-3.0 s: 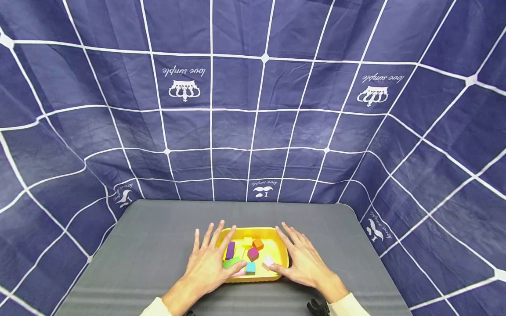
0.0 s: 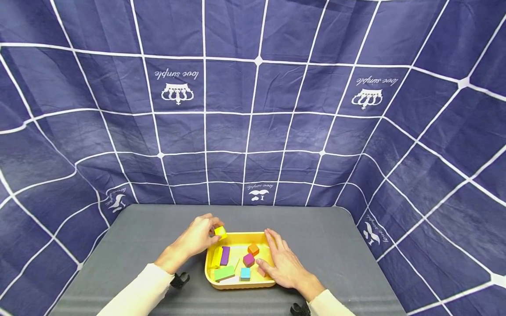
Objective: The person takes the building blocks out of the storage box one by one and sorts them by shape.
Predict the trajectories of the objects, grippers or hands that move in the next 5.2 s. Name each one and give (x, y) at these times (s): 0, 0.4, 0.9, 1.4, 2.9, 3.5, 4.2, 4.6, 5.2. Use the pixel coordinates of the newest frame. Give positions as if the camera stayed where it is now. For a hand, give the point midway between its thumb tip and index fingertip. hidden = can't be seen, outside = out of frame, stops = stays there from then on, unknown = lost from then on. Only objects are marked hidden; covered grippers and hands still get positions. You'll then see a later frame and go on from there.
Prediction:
yellow cube block: (221, 233) (207, 229) (195, 237) stops
left hand: (217, 235) (203, 231) (191, 239) (191, 242) (245, 248) (253, 256) (253, 260) (252, 259) (246, 254)

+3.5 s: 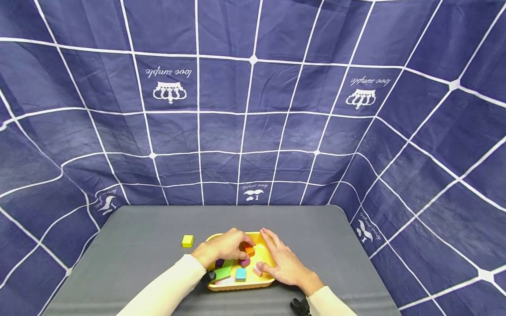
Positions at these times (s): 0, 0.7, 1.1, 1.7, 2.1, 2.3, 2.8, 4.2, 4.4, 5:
orange cube block: (250, 251) (249, 252) (247, 254) (241, 251) (235, 249) (231, 245) (218, 242) (178, 235) (176, 236) (172, 240)
left hand: (248, 257) (249, 260) (248, 260) (242, 255) (236, 252) (232, 250) (219, 244) (177, 239) (173, 240) (171, 242)

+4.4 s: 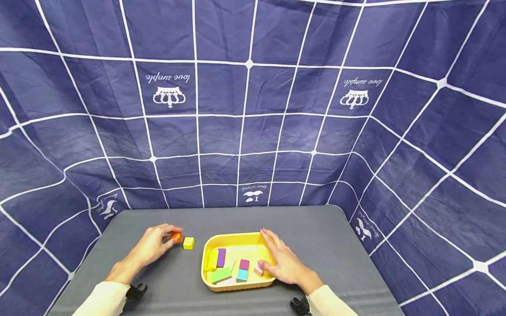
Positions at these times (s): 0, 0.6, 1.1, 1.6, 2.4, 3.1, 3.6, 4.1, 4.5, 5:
left hand: (174, 241) (172, 244) (172, 245) (175, 239) (203, 238) (237, 246) (254, 259) (260, 269) (261, 274) (259, 275)
right hand: (256, 250) (257, 250) (257, 250) (257, 250) (260, 253) (261, 259) unknown

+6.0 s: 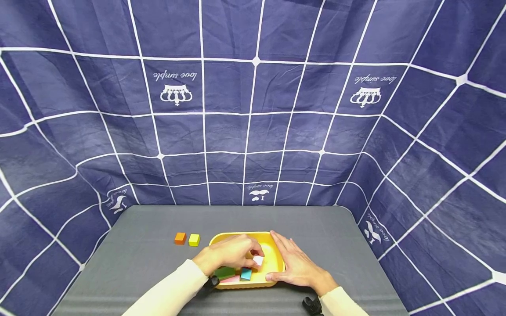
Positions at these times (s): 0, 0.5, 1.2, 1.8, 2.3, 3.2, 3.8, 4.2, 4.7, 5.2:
pale pink cube block: (258, 260) (251, 255) (230, 247) (207, 239) (191, 235) (170, 234) stops
left hand: (257, 267) (251, 260) (230, 253) (204, 244) (188, 239) (165, 237) (162, 239) (162, 240) (163, 238) (167, 233)

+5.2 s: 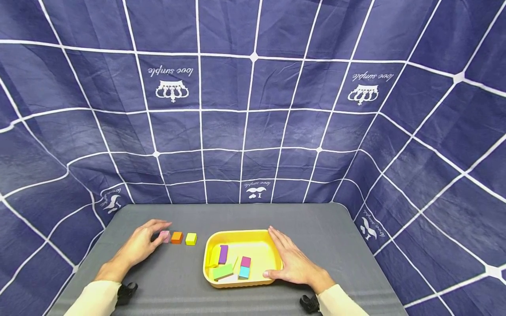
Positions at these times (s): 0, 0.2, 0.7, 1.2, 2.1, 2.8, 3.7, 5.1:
magenta cube block: (246, 262) (246, 262) (246, 262) (246, 262) (246, 262) (246, 262) (247, 257) (230, 251)
left hand: (164, 232) (169, 231) (185, 228) (202, 229) (239, 247) (246, 269) (247, 264) (230, 254)
right hand: (264, 255) (263, 255) (264, 253) (260, 245) stops

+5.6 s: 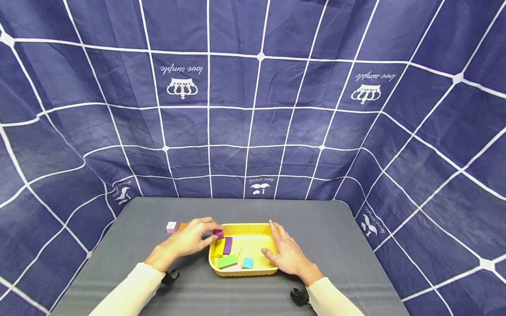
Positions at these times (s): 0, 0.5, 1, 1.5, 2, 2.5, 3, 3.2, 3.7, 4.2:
magenta cube block: (218, 233) (202, 226) (187, 219) (171, 218) (161, 220) (155, 226) (157, 226) (158, 226) (158, 226) hidden
left hand: (217, 236) (198, 228) (183, 221) (167, 220) (156, 222) (151, 228) (152, 228) (153, 227) (155, 225) (178, 221)

